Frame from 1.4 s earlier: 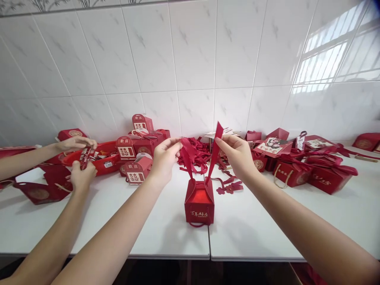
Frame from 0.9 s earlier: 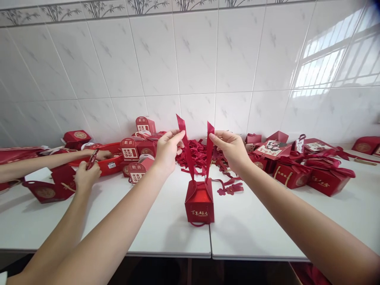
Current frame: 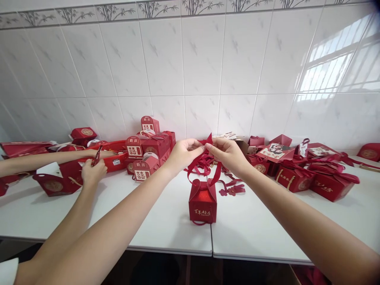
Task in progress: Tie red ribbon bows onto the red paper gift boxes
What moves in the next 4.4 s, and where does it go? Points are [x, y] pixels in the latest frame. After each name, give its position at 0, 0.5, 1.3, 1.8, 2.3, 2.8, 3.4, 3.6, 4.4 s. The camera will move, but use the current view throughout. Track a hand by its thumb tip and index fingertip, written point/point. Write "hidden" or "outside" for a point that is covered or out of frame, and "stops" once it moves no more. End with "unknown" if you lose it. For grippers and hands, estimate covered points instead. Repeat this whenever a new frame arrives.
red satin ribbon: [203, 161] [200, 159] [199, 169] [200, 168] [203, 167] [202, 170] [204, 174] [205, 170] [210, 188]
left hand: [210, 146]/[207, 149] [201, 147]/[206, 159] [189, 165]/[188, 170] [192, 167]/[192, 176] [199, 165]/[198, 171] [201, 166]/[200, 171] [201, 176]/[197, 183] [198, 170]/[194, 176] [152, 184]/[149, 191]
right hand: [207, 144]/[210, 152] [215, 154]/[203, 154] [214, 190]/[211, 194] [209, 180]/[212, 162] [215, 171]/[215, 175] [209, 181]/[206, 181] [209, 179]/[208, 173] [212, 175]/[217, 184] [264, 191]/[274, 197]

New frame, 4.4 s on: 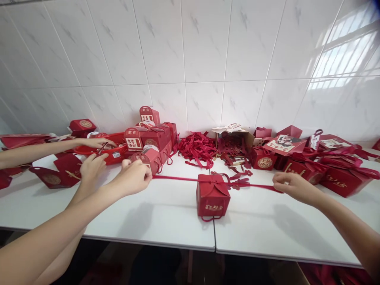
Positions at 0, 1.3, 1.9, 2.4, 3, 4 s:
red gift box with gold lettering and red cord handle: [213, 198] [219, 207] [215, 214] [215, 215] [214, 209] [218, 212]
red satin ribbon: [213, 183] [213, 191] [215, 189] [214, 192] [212, 192] [205, 193]
left hand: [150, 178]/[147, 185] [203, 205]/[201, 210] [207, 192]/[217, 191] [211, 194]/[220, 197] [203, 192]/[202, 194] [203, 190]/[203, 196]
right hand: [271, 186]/[283, 193] [234, 186]/[233, 196] [211, 193]/[213, 194] [218, 199]/[220, 201] [228, 195]/[231, 196] [221, 225]/[209, 197]

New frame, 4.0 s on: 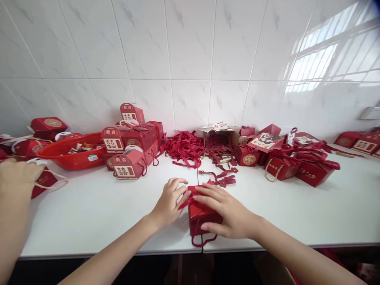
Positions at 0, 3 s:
red gift box with gold lettering and red cord handle: [204, 214] [245, 149]
left hand: [189, 193]/[189, 199] [178, 164]/[173, 169]
right hand: [206, 227]/[195, 199] [192, 193]/[190, 192]

